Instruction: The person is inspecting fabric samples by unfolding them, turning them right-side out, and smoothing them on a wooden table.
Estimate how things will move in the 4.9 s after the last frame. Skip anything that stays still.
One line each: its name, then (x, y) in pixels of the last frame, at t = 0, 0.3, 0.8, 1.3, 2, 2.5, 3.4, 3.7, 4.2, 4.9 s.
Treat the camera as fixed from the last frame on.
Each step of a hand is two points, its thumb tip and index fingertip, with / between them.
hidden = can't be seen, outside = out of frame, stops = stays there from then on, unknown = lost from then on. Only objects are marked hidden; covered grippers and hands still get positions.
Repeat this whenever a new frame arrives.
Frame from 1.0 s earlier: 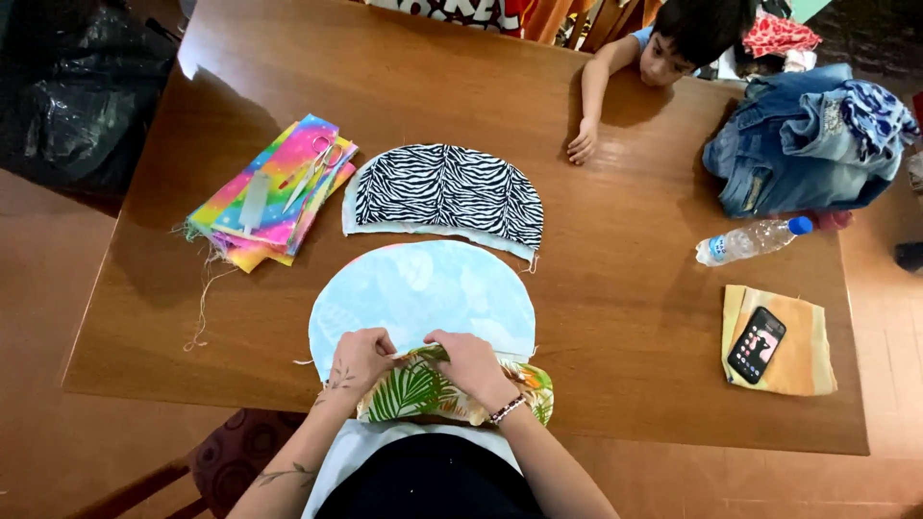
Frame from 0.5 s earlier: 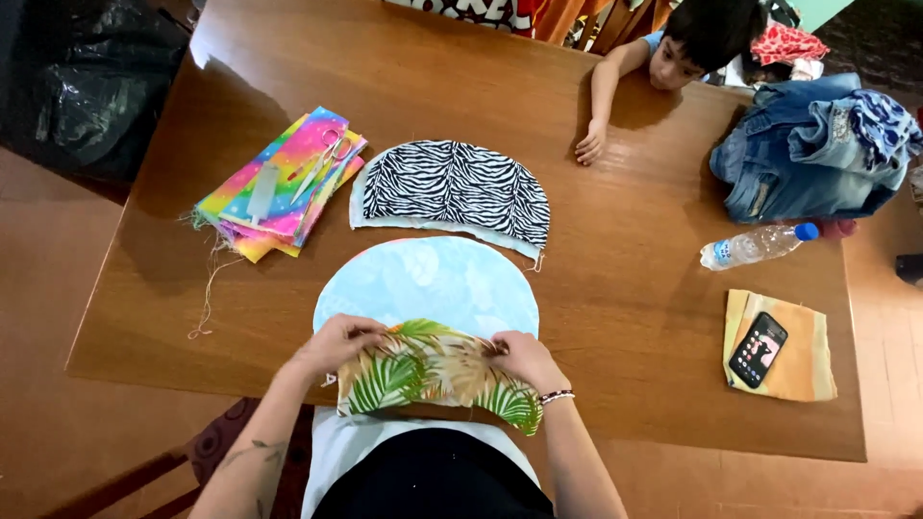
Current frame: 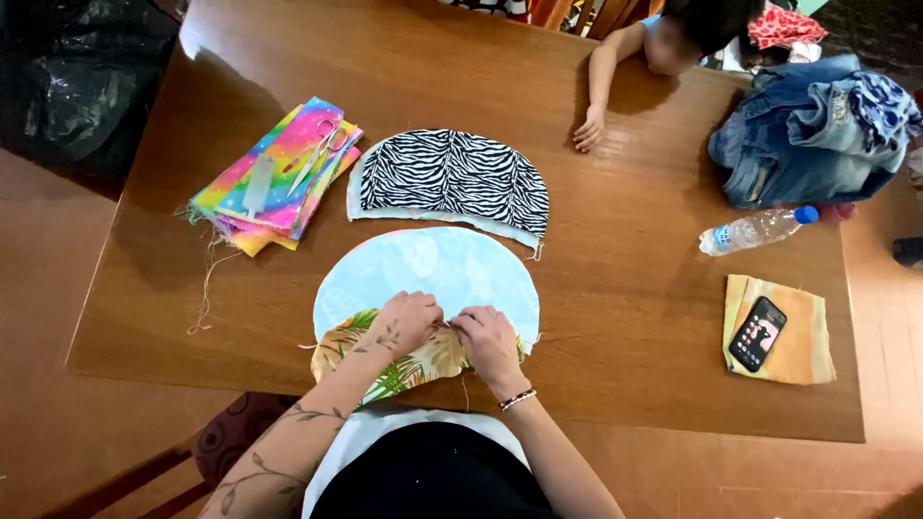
tropical leaf-print fabric piece: (418, 360) (423, 357) (421, 354) (414, 355) (413, 357) (414, 362) (401, 360) (393, 350) (391, 344) (386, 361)
left hand: (433, 325)/(434, 322) (428, 330)/(422, 335) (429, 320)/(420, 327) (431, 332)/(425, 318) (436, 321)/(433, 313) (423, 323)/(426, 323) (424, 309)/(419, 303) (417, 345)/(420, 310) (404, 356)/(386, 304) (386, 324)/(379, 293)
right hand: (459, 327)/(455, 324) (447, 335)/(454, 344) (448, 337)/(454, 321) (447, 323)/(447, 322) (446, 334)/(454, 317) (453, 335)/(453, 325) (442, 316)/(444, 318) (434, 305)/(444, 314) (442, 303)/(454, 316) (396, 317)/(397, 310)

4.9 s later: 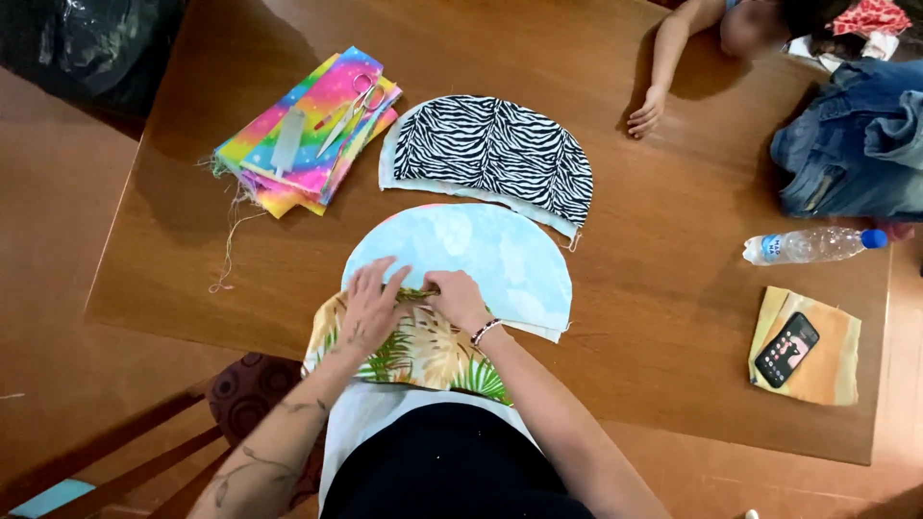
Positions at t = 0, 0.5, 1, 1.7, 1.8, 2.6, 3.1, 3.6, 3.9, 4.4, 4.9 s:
tropical leaf-print fabric piece: (411, 343) (413, 339) (415, 337) (415, 303) (415, 302) (410, 320) (412, 331) (410, 338) stops
left hand: (414, 305)/(410, 274) (407, 292)/(405, 295) (404, 298)/(405, 294) (392, 259)/(390, 262) (403, 253)/(403, 251) (459, 290)/(456, 292) (476, 281)/(473, 286) (475, 297)/(471, 303) (468, 305)/(460, 310) (478, 304)/(471, 314) (473, 321)/(464, 321)
right hand: (424, 298)/(425, 291) (442, 300)/(438, 293) (441, 293)/(436, 292) (473, 283)/(478, 275) (480, 281)/(484, 268) (492, 321)/(499, 317) (498, 305)/(499, 292) (485, 319)/(498, 316) (496, 321)/(494, 309) (484, 327)/(498, 319) (492, 339)/(489, 322)

